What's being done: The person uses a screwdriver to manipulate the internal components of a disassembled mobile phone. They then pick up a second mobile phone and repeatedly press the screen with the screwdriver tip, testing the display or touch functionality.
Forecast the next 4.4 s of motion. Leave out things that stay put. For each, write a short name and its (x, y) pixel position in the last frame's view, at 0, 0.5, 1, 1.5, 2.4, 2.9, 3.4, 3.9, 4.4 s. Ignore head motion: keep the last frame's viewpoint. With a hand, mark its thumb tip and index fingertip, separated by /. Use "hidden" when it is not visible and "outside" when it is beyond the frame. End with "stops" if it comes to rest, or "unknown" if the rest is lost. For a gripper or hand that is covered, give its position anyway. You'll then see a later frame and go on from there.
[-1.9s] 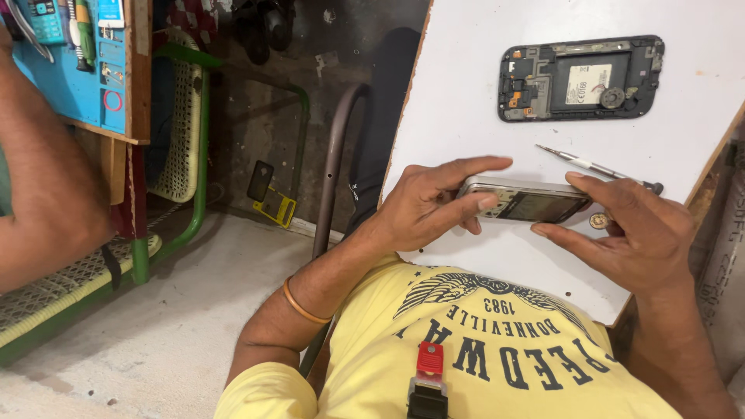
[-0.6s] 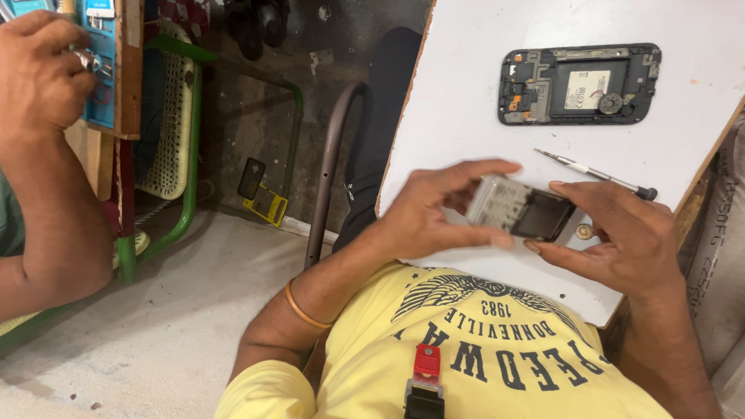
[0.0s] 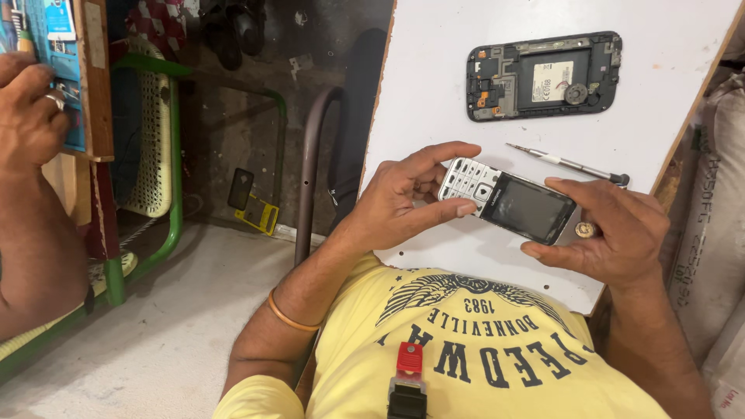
silver keypad mobile phone: (506, 200) (505, 198) (508, 216) (486, 190) (483, 186) (482, 186) (481, 188) (484, 191) (487, 193)
copper-coloured precision screwdriver: (585, 229) (588, 222) (592, 188) (622, 203) (583, 211) (577, 209) (587, 183) (594, 182) (596, 190)
left hand: (468, 208)/(472, 148) (475, 218)/(458, 169) (508, 236)/(508, 209) (494, 199)/(502, 165) (491, 198)/(498, 159) (493, 200)/(498, 161) (491, 201)/(496, 165) (493, 203)/(502, 162) (496, 204)/(504, 169)
right hand: (523, 241)/(557, 183) (534, 219)/(561, 167) (564, 192)/(560, 158) (638, 208)/(596, 204) (549, 195)/(551, 172) (548, 193)/(547, 177) (568, 182)/(555, 175) (576, 182)/(559, 174) (572, 180)/(565, 168)

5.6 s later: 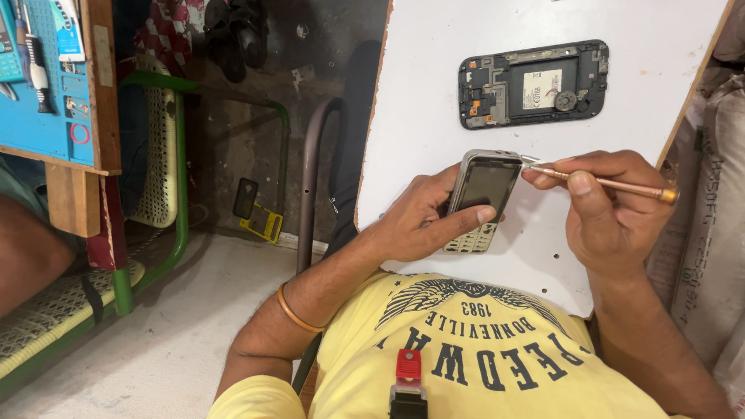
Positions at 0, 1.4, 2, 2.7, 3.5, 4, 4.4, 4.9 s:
silver keypad mobile phone: (482, 201) (485, 197) (494, 199) (498, 193) (482, 169) (483, 178) (477, 184) (470, 187)
copper-coloured precision screwdriver: (602, 182) (577, 189) (579, 203) (574, 231) (683, 223) outside (670, 186) (553, 253)
clear plastic screen protector film: hidden (487, 187) (500, 191) (503, 187) (582, 169) (672, 112) (656, 104) (656, 104)
left hand: (489, 212)/(495, 188) (492, 215)/(499, 172) (501, 222)/(505, 171) (498, 213)/(502, 165) (492, 206)/(452, 91) (487, 196)/(461, 99) (483, 198)/(465, 107) (469, 180)/(467, 113)
right hand: (578, 171)/(567, 174) (540, 190)/(532, 186) (512, 199)/(527, 197) (510, 198)/(522, 193) (616, 189)/(633, 189) (694, 126)/(708, 127) (731, 126)/(713, 129) (511, 225)/(523, 211)

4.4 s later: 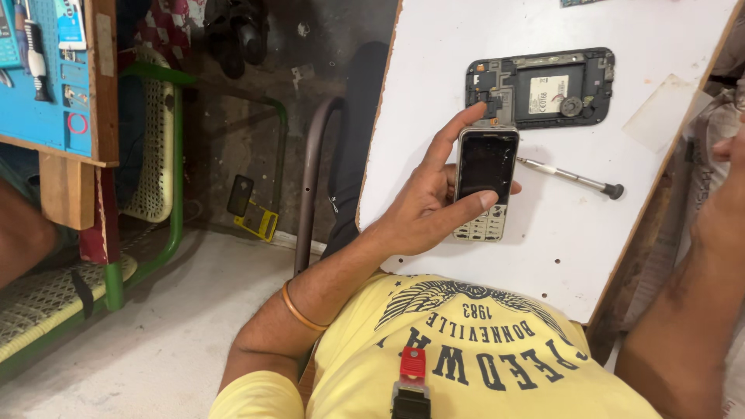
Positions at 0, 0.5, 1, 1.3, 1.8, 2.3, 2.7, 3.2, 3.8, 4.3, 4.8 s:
copper-coloured precision screwdriver: (672, 193) (558, 255) (576, 241) (576, 228) (578, 226) (560, 221) (562, 217) (548, 225) (558, 208) (563, 201) (564, 201)
left hand: (490, 199)/(474, 108) (477, 181)/(476, 115) (483, 182)/(480, 117) (500, 212)/(468, 101) (498, 215)/(470, 98) (494, 222)/(478, 101) (492, 230)/(488, 110) (489, 235)/(491, 116) (494, 235)/(499, 120) (500, 234)/(496, 117) (495, 235)/(496, 126)
right hand: (730, 137)/(713, 140) (516, 227)/(529, 214) (518, 215)/(532, 203) (558, 213)/(538, 189) (532, 204)/(546, 199) (536, 210)/(538, 200) (542, 209)/(545, 196) (532, 212)/(534, 198) (535, 201)/(544, 187) (542, 190)/(550, 177) (545, 190)/(551, 180)

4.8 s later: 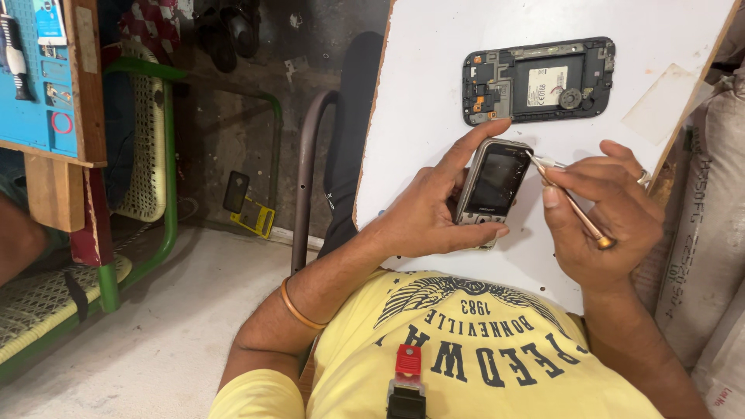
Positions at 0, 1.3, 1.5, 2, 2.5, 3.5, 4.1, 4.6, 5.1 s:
copper-coloured precision screwdriver: (568, 199) (581, 199) (577, 203) (568, 206) (561, 208) (554, 223) (562, 211) (557, 207) (554, 210)
right hand: (549, 187)/(555, 177) (562, 186)/(563, 179) (560, 186)/(562, 180) (550, 189)/(556, 183) (544, 196)/(547, 187) (534, 216)/(535, 204) (536, 211)/(537, 201) (536, 203)/(542, 187) (534, 200)/(541, 189)

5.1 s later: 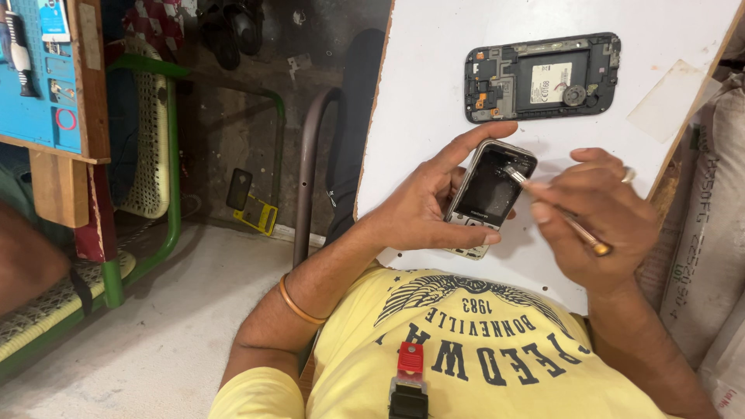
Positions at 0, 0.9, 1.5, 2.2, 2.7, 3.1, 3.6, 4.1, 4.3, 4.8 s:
silver keypad mobile phone: (489, 197) (469, 195) (489, 181) (496, 184) (498, 183) (499, 182) (494, 185) (507, 179) (499, 182) (495, 185)
copper-coloured precision screwdriver: (556, 209) (572, 210) (552, 223) (558, 223) (561, 222) (561, 221) (557, 224) (568, 223) stops
left hand: (493, 244)/(505, 125) (461, 154)/(477, 138) (520, 182)/(495, 122) (509, 169)/(503, 120) (499, 143)/(507, 111) (513, 169)/(506, 116) (504, 135)/(501, 121) (524, 223)/(512, 112) (518, 159)/(505, 112) (507, 141)/(498, 119)
right hand: (537, 199)/(544, 188) (549, 197)/(553, 186) (511, 230)/(532, 198) (516, 228)/(533, 203) (518, 228)/(537, 204) (518, 227)/(536, 204) (518, 230)/(535, 207) (523, 224)/(543, 201) stops

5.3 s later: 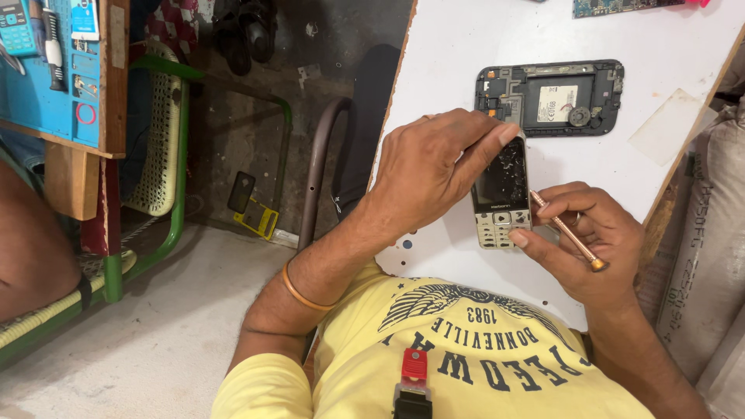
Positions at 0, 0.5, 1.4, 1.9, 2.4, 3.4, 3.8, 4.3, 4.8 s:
silver keypad mobile phone: (501, 191) (502, 189) (500, 192) (500, 193) (502, 194) (507, 185) (512, 186) (526, 190) (535, 190)
copper-coloured precision screwdriver: (565, 229) (569, 228) (568, 228) (568, 227) (571, 228) (578, 226) (582, 229) (600, 228) (615, 232)
left hand: (513, 140)/(497, 131) (528, 174)/(505, 130) (528, 168)/(494, 137) (506, 139)/(474, 151) (517, 143)/(491, 140) (542, 194)/(493, 135) (549, 192)/(503, 130) (530, 125)/(518, 130) (490, 77)/(458, 106)
right hand: (522, 232)/(544, 213) (522, 232)/(546, 211) (527, 230)/(550, 210) (527, 230)/(551, 212) (529, 229)/(553, 210) (534, 223)/(556, 206) (537, 226)/(560, 208) (553, 227)/(576, 210) (565, 231)/(588, 212)

